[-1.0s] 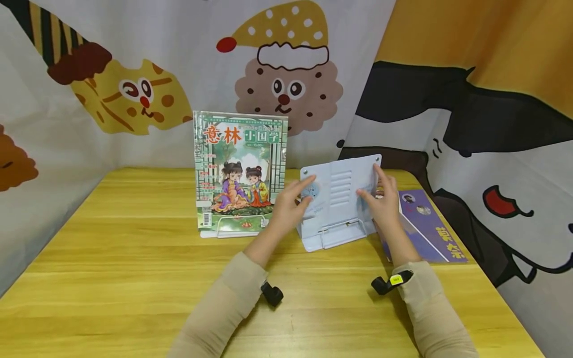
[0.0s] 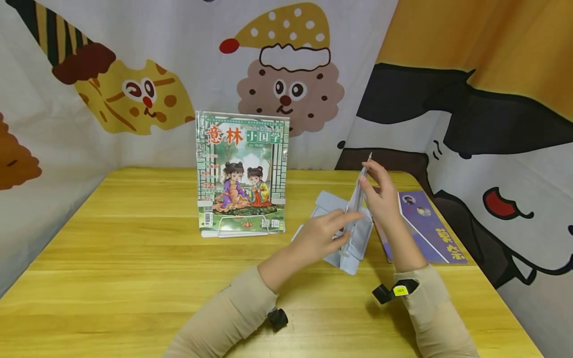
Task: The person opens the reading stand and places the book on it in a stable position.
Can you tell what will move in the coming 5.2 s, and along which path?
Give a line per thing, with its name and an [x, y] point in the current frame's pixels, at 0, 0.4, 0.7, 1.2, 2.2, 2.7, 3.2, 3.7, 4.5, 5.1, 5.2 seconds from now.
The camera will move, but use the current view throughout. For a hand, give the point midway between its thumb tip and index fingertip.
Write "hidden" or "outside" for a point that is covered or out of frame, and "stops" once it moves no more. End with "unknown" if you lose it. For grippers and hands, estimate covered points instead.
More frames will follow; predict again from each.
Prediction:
light blue reading stand: [355, 217] [358, 217] [359, 219] [359, 220] [357, 221] [351, 221] [341, 227] stops
left hand: [360, 226] [367, 235] [364, 233] [330, 231] [318, 244] [317, 242] [318, 242] [318, 242] [341, 229] [330, 221] [326, 217]
right hand: [364, 171] [368, 173] [370, 174] [368, 176] [363, 177] [349, 177] [326, 181] [331, 176] [324, 167] [344, 169] [348, 171]

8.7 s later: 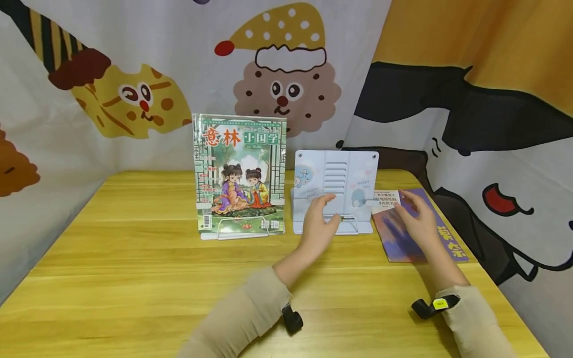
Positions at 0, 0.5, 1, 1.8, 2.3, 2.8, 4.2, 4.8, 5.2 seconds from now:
purple and white book: [410, 227] [410, 227] [410, 227] [414, 230] [415, 234] [422, 229] [399, 212] [374, 182] [357, 156]
left hand: [338, 205] [367, 228] [380, 235] [390, 239] [396, 246] [402, 245] [361, 208] [335, 176] [322, 149]
right hand: [402, 198] [432, 213] [441, 221] [443, 224] [445, 225] [447, 221] [439, 196] [412, 165] [397, 138]

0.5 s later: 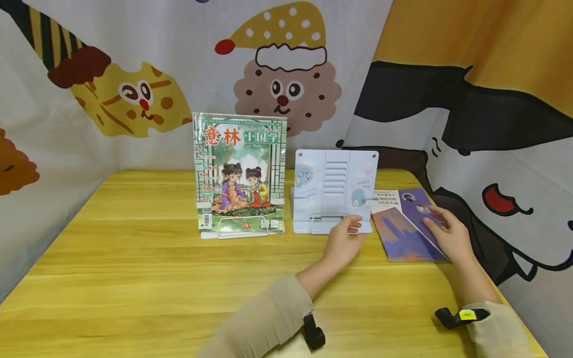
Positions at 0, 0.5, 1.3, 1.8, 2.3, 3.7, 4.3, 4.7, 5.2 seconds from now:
purple and white book: [413, 225] [413, 225] [414, 229] [415, 233] [422, 229] [401, 212] [376, 181] [358, 155] [345, 150]
left hand: [367, 227] [380, 235] [390, 239] [396, 246] [402, 245] [361, 208] [335, 175] [322, 149] [313, 144]
right hand: [432, 213] [441, 221] [442, 224] [444, 225] [447, 221] [439, 196] [412, 165] [397, 137] [383, 132]

